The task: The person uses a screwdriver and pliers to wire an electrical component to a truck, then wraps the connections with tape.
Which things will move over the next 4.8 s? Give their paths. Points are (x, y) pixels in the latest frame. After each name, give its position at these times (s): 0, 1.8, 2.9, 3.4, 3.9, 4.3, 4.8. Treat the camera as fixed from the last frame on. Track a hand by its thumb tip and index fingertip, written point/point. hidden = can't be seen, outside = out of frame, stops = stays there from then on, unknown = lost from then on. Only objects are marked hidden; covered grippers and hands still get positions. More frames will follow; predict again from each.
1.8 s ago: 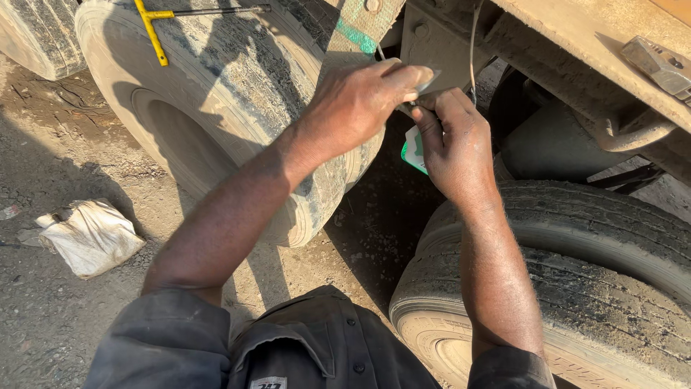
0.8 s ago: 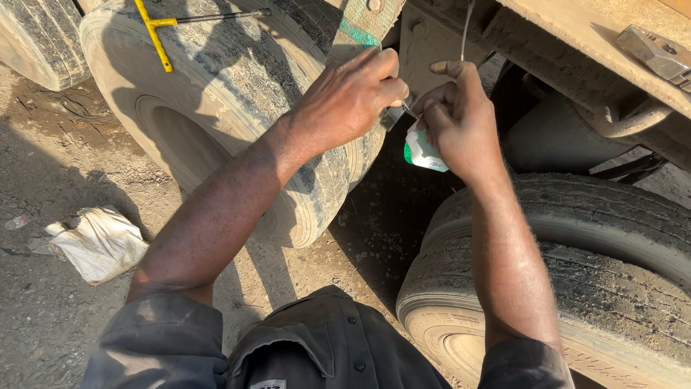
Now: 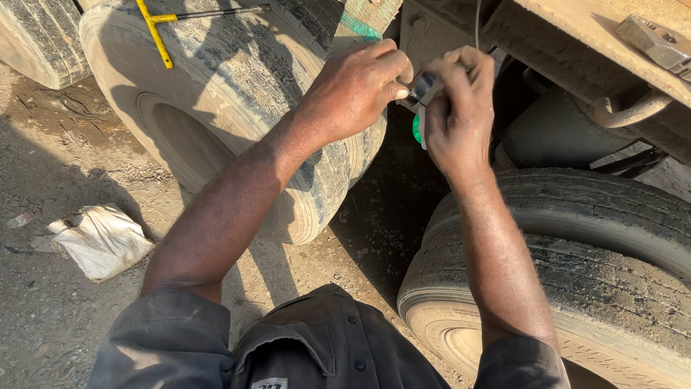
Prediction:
green and white marker light with wires: (419, 128) (389, 139) (349, 89) (359, 83) (370, 89) (380, 84) (360, 90)
roll of black electrical tape: (425, 89) hidden hidden hidden outside stops
left hand: (404, 90)/(402, 82) (398, 12)/outside (379, 111)/(331, 67) (378, 112)/(344, 53) (382, 138)/(344, 60) (384, 123)/(351, 51) (371, 135)/(346, 54)
right hand: (440, 96)/(432, 71) (412, 95)/(427, 83) (389, 111)/(384, 88) (384, 106)/(397, 87) (401, 115)/(385, 101) (394, 94)/(377, 78) (396, 96)/(378, 80)

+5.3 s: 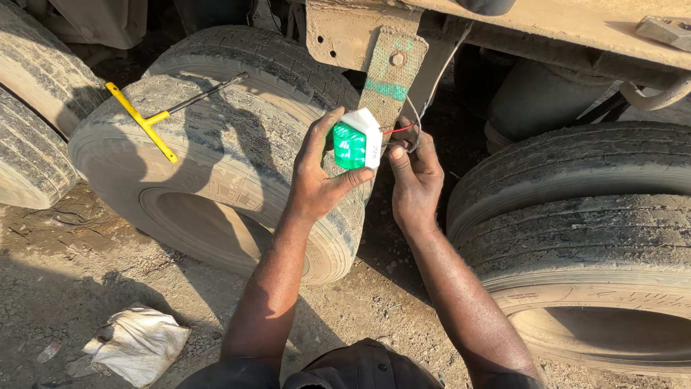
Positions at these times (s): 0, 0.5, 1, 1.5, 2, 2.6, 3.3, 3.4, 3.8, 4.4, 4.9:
green and white marker light with wires: (355, 142) (361, 137) (361, 133) (369, 129) (382, 121) (384, 121) (380, 122) (382, 122) (385, 121) (385, 125) (388, 116)
left hand: (372, 176)/(339, 111) (377, 164)/(344, 105) (380, 160)/(343, 105) (386, 160)/(345, 108) (384, 150)/(354, 104) (388, 152)/(356, 107) (376, 170)/(347, 135) (376, 167)/(348, 132) (371, 160)/(354, 128) outside (383, 70)/(374, 55)
right hand: (395, 149)/(400, 123) (397, 131)/(398, 126) (395, 135)/(400, 125) (388, 137)/(401, 104) (377, 134)/(383, 104) (377, 128)/(382, 101) (374, 118)/(376, 97) (376, 117)/(376, 99) (379, 116)/(378, 101) (374, 124)/(379, 99) (370, 120)/(374, 95)

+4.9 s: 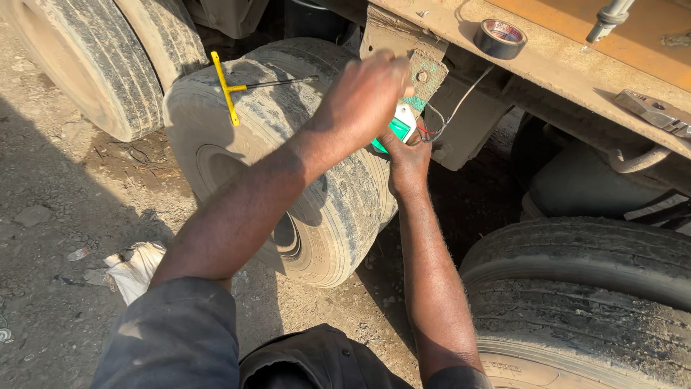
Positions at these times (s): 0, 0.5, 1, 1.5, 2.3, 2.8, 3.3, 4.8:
long screwdriver with green handle and yellow shaft: hidden hidden hidden hidden (301, 190) (307, 204) (306, 204) (295, 189)
left hand: (399, 89)/(395, 75) (400, 108)/(390, 95) (404, 106)/(393, 97) unknown
right hand: (378, 126)/(391, 110) (376, 122)/(393, 104) (377, 123)/(391, 106) (374, 125)/(396, 106) (369, 125)/(399, 107) (367, 126)/(398, 107) (370, 126)/(405, 105) (365, 126)/(413, 105)

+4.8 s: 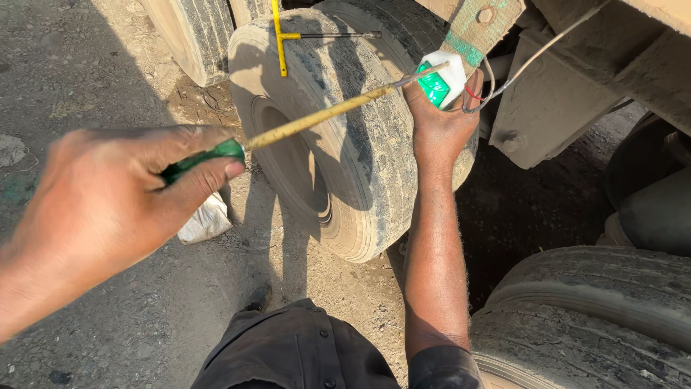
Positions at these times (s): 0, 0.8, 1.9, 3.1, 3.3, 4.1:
long screwdriver with green handle and yellow shaft: (302, 123) (308, 131) (306, 128) (312, 126) (309, 103) (312, 117)
left hand: (207, 159)/(196, 136) (213, 158)/(205, 151) (225, 152)/(226, 146) (237, 156)/(232, 140) (226, 139)/(213, 127) (236, 150)/(238, 139)

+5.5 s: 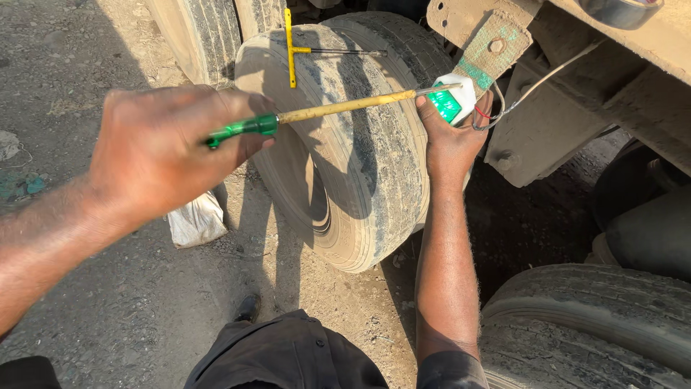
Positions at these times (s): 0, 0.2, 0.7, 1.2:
long screwdriver with green handle and yellow shaft: (327, 109) (326, 139) (332, 128) (327, 115)
left hand: (255, 143)/(252, 127) (258, 154)/(257, 137) (258, 160)/(257, 152) (254, 148)/(258, 133)

